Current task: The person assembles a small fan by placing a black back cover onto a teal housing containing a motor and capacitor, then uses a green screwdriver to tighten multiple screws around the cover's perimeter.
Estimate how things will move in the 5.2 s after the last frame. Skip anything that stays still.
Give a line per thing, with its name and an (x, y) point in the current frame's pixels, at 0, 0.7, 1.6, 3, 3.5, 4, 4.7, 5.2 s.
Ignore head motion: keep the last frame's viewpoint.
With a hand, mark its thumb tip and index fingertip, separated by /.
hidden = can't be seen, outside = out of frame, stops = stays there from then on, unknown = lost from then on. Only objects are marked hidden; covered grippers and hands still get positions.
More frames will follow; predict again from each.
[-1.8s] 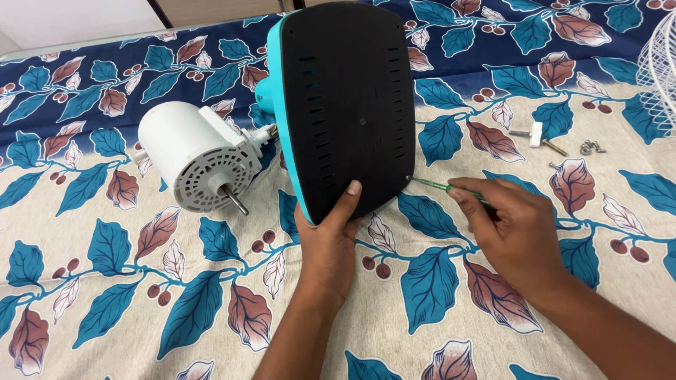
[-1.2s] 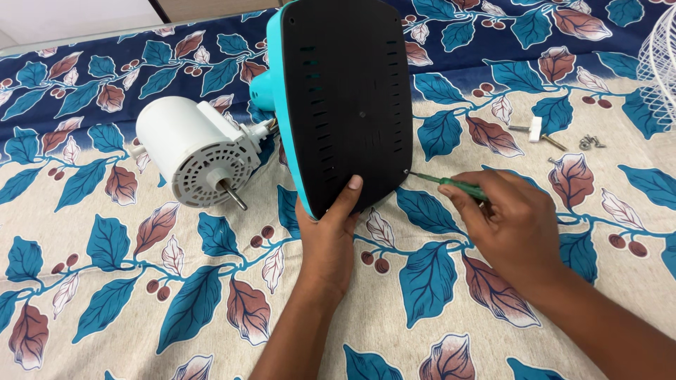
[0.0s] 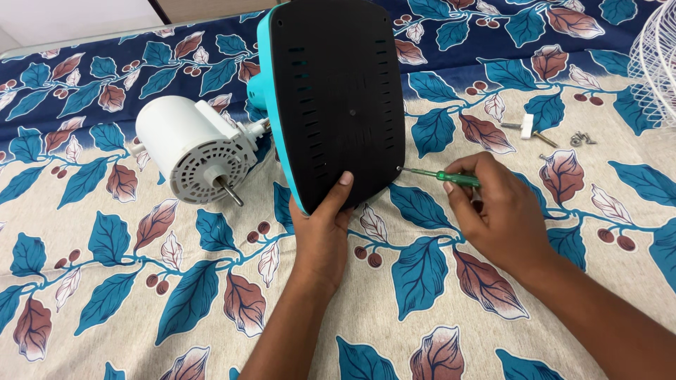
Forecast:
teal fan base with black cover: (334, 106) (333, 106) (351, 88) (361, 86) (361, 74) (364, 76) (365, 78) (372, 85)
green screwdriver: (444, 176) (441, 171) (436, 180) (425, 178) (422, 180) (421, 181) (417, 186) (420, 190)
left hand: (346, 178)/(330, 164) (348, 178)/(331, 163) (369, 185)/(349, 172) (351, 146)/(338, 132) (345, 146)/(340, 139) (346, 145)/(339, 137) (348, 144)/(342, 145) (353, 146)/(345, 143)
right hand: (448, 186)/(453, 176) (445, 179)/(462, 165) (439, 190)/(453, 178) (436, 194)/(428, 173) (438, 193)/(435, 176) (438, 194)/(433, 179) (432, 205)/(426, 180) (432, 199)/(424, 188)

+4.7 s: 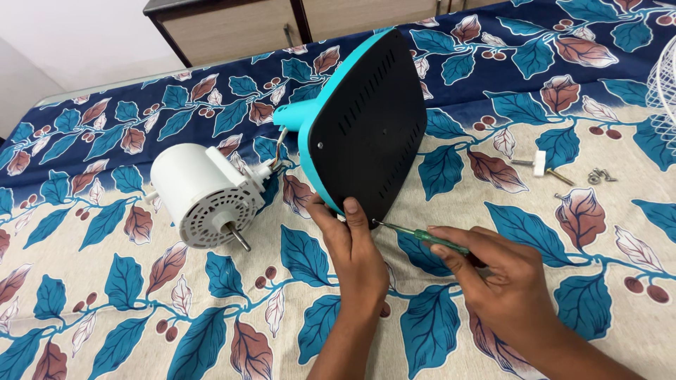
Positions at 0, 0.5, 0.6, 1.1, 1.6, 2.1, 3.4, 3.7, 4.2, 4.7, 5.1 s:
teal fan base with black cover: (364, 129) (371, 137) (372, 137) (370, 135) (387, 139) (390, 138) (379, 134) (384, 136) (385, 135) (378, 139) (331, 169)
green screwdriver: (423, 235) (428, 242) (429, 242) (424, 252) (420, 250) (432, 255) (425, 243) (428, 244) (427, 245) (421, 249) (456, 218)
left hand: (348, 197)/(344, 192) (353, 201)/(347, 191) (353, 201)/(346, 193) (354, 200)/(344, 189) (364, 199)/(354, 197) (363, 201)/(354, 199) (356, 197)/(348, 187) (360, 196)/(353, 195) (362, 198)/(354, 198) (355, 200)/(347, 195) (270, 218)/(246, 211)
right hand: (440, 256)/(432, 229) (439, 250)/(431, 236) (440, 248)/(431, 240) (421, 263)/(416, 239) (420, 261)/(420, 243) (418, 254)/(412, 244) (430, 255)/(418, 235) (429, 252)/(415, 232) (425, 252)/(414, 238) (421, 253)/(408, 242) (452, 240)/(434, 218)

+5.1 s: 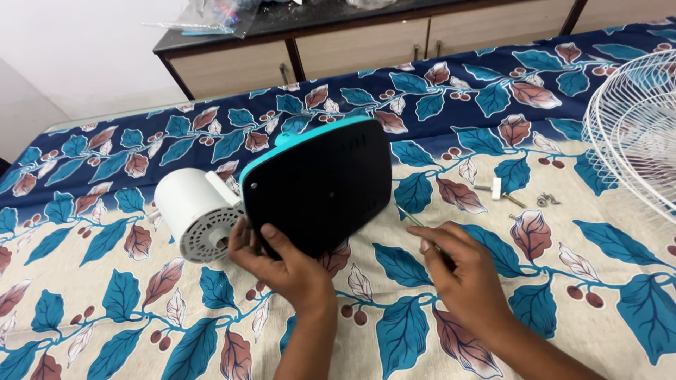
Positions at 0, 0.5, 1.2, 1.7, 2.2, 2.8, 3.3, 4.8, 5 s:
teal fan base with black cover: (319, 187) (314, 190) (337, 185) (355, 225) (345, 220) (338, 213) (339, 209) (338, 215) (343, 218)
green screwdriver: (420, 227) (422, 229) (583, 239) hidden hidden (566, 252) stops
small silver screw: (512, 217) (512, 217) (512, 217) hidden hidden hidden (305, 193) (299, 197) (306, 194)
left hand: (265, 228)/(244, 223) (286, 206)/(245, 189) (351, 153)/(318, 106) (306, 234)/(260, 191) (289, 236)/(256, 199) (289, 237)/(262, 199) (334, 236)/(273, 197) stops
right hand: (421, 248)/(407, 230) (416, 267)/(408, 239) (567, 263)/(568, 251) (509, 243)/(506, 233) (504, 245)/(499, 224) (312, 220)/(310, 205) (307, 201)/(307, 187) (286, 222)/(290, 192) (368, 206)/(372, 179)

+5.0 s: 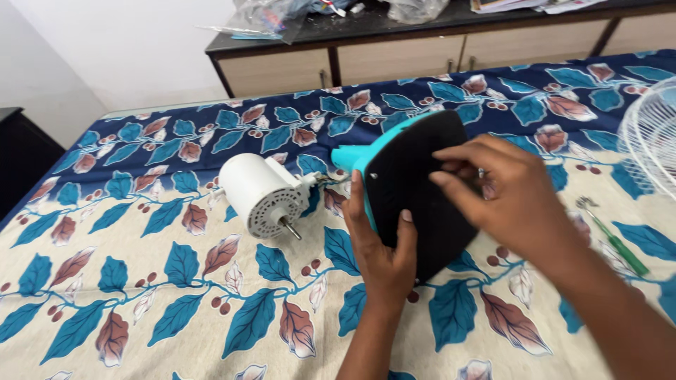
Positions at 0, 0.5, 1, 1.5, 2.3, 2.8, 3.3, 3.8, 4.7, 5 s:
green screwdriver: (617, 243) (617, 241) (491, 179) (429, 152) (421, 162) (420, 162) (413, 167) (409, 173) (411, 180) (409, 175)
right hand: (439, 184)/(442, 162) (607, 258)/(638, 249) (513, 197)/(509, 176) (442, 158)/(437, 138) (448, 178)/(432, 158) (445, 177)/(431, 160) (439, 181)/(427, 160) (428, 184)/(427, 162) (417, 195)/(425, 172) (416, 195)/(428, 174)

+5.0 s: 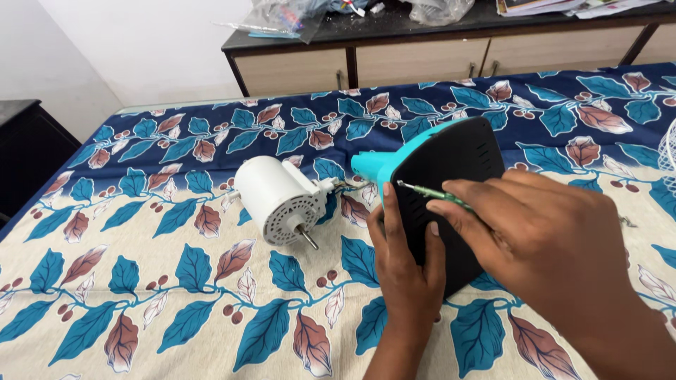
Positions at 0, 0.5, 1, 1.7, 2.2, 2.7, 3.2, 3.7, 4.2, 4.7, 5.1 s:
green screwdriver: (446, 196) (451, 194) (450, 194) (444, 197) (445, 202) (427, 193) (425, 192) (447, 202) (446, 203) (432, 188) (428, 189)
right hand: (447, 215)/(461, 193) (451, 212)/(465, 193) (454, 214)/(472, 193) (447, 214)/(455, 192) (446, 218)/(456, 200) (438, 211)/(452, 206) (440, 217)/(444, 199) (444, 220)/(452, 203) (437, 218)/(451, 197) (471, 204)/(446, 182) (454, 208)/(448, 187)

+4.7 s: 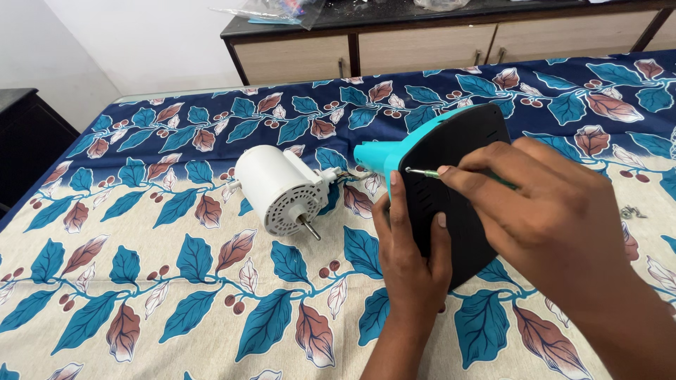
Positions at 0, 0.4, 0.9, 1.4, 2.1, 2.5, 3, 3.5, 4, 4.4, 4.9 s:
green screwdriver: (437, 174) (433, 175) (449, 185) (429, 179) (453, 189) (425, 184) (421, 182) (440, 185) (438, 179) (427, 178) (426, 180)
left hand: (438, 215)/(392, 172) (438, 216)/(394, 172) (439, 217)/(392, 172) (435, 216)/(391, 171) (438, 217)/(390, 172) (447, 220)/(376, 172) stops
right hand: (479, 191)/(452, 168) (460, 195)/(454, 173) (454, 206)/(461, 185) (444, 201)/(450, 181) (449, 201)/(456, 184) (456, 207)/(434, 174) (445, 206)/(428, 173) (450, 206)/(444, 178) (454, 198)/(456, 174) (447, 203)/(443, 177) (443, 202)/(441, 179)

